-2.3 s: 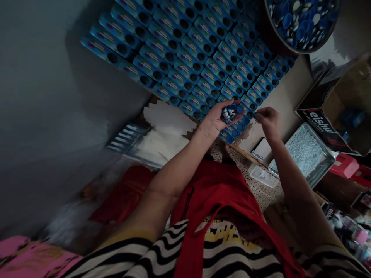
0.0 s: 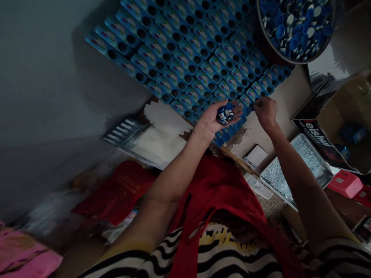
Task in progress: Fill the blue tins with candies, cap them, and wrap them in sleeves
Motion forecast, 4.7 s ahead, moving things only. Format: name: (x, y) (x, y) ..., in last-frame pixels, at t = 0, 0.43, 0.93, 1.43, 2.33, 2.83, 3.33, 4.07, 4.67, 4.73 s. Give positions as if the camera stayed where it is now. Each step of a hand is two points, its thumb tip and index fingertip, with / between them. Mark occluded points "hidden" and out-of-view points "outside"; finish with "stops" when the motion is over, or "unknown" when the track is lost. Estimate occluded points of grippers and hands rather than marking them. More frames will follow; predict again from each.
handful of blue and silver caps: (225, 114) (231, 109) (237, 113) (232, 99) (228, 103) (222, 102) (214, 83) (213, 90) (213, 96) (212, 98)
left hand: (230, 100)/(235, 102) (237, 94)/(242, 100) (245, 101)/(249, 105) (239, 83)/(245, 90) (234, 90)/(234, 93) (227, 90)/(232, 92) (220, 65)/(226, 71) unknown
right hand: (256, 108)/(253, 107) (254, 105)/(256, 102) (259, 106)/(257, 105) (260, 101)/(262, 98) (241, 101)/(236, 101) (244, 101)/(240, 95) (246, 85)/(247, 83) (235, 92)/(232, 92) (237, 84)/(242, 82) (235, 82)/(240, 82)

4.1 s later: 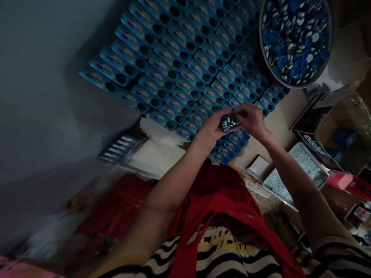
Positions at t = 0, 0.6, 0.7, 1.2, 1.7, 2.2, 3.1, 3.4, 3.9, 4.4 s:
handful of blue and silver caps: (218, 114) (218, 119) (217, 121) (210, 115) (209, 111) (215, 120) (203, 121) (203, 121) (204, 122) (201, 121)
right hand: (239, 114)/(236, 114) (238, 101)/(244, 99) (237, 100)/(242, 100) (235, 109)/(238, 110) (226, 104)/(228, 105) unknown

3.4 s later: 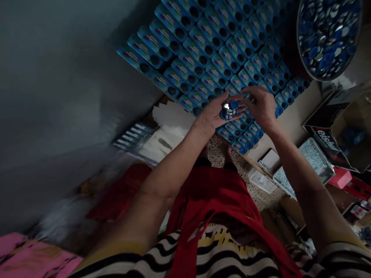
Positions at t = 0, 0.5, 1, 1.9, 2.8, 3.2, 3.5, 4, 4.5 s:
left hand: (229, 86)/(240, 96) (233, 99)/(235, 100) (233, 100)/(237, 99) unknown
right hand: (242, 100)/(241, 97) (236, 105)/(233, 102) (252, 117)/(251, 114) (239, 109)/(240, 108) (246, 114)/(247, 113) (241, 133)/(240, 131) (240, 133)/(241, 129) (244, 114)/(244, 113) (236, 115)/(237, 110)

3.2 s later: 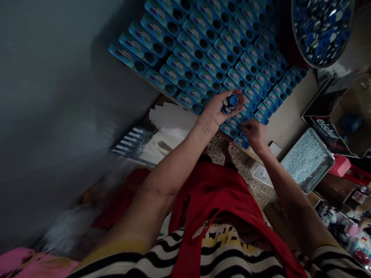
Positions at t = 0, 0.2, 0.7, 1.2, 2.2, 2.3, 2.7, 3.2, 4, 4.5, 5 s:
handful of blue and silver caps: (230, 103) (225, 103) (227, 102) (232, 104) (233, 106) (233, 104) (214, 104) (213, 102) (196, 98) (208, 107) (201, 99)
left hand: (232, 89)/(237, 88) (226, 88)/(232, 85) (227, 90)/(234, 87) (231, 93)/(240, 85) (236, 93)/(239, 90) (235, 91)/(238, 88) (213, 86)/(222, 85) (211, 85)/(219, 84) (186, 74)/(207, 74) (203, 83)/(215, 87) (198, 76)/(213, 79)
right hand: (243, 126)/(241, 125) (241, 126)/(242, 122) (245, 106)/(245, 105) (237, 107)/(237, 103) (242, 96)/(241, 99) (245, 94)/(242, 95) (237, 135)/(234, 133) (233, 117)/(235, 114) (220, 119)/(222, 113) (213, 99)/(210, 99) (227, 111)/(226, 108)

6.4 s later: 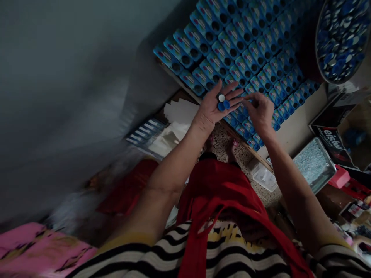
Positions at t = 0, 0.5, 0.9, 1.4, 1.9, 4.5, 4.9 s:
handful of blue and silver caps: (223, 103) (227, 98) (229, 95) (228, 99) (235, 97) hidden hidden
handful of blue and silver caps: hidden hidden hidden hidden hidden (326, 55) (325, 41)
left hand: (221, 81)/(237, 85) (229, 77)/(243, 79) (223, 72)/(243, 75) (224, 79)/(238, 82) (234, 74)/(241, 87) (335, 40)/(339, 42) (334, 22)/(340, 31)
right hand: (239, 104)/(240, 103) (253, 103)/(253, 103) (248, 98)/(253, 97) (241, 103)/(239, 103) (255, 93)/(257, 87) outside/(359, 58) (299, 104)/(298, 103)

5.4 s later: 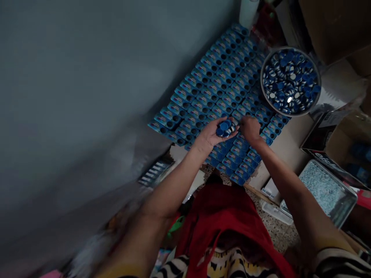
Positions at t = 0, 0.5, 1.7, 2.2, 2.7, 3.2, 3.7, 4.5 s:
handful of blue and silver caps: (225, 128) (230, 142) (225, 128) (226, 132) (209, 128) (203, 123) (196, 139) (198, 131)
small blue cap: hidden hidden hidden (235, 126) (235, 111) hidden hidden hidden
left hand: (226, 118)/(231, 118) (235, 133)/(235, 133) (224, 118)/(228, 120) (228, 123)/(231, 122) (207, 118)/(211, 118) (203, 113)/(207, 113) (195, 128)/(197, 127) (194, 118)/(199, 118)
right hand: (242, 124)/(240, 122) (233, 126)/(232, 126) (235, 115)/(236, 115) (234, 129)/(233, 125) (235, 109)/(234, 108) (229, 108)/(231, 104) (214, 110)/(212, 110) (227, 113)/(226, 109)

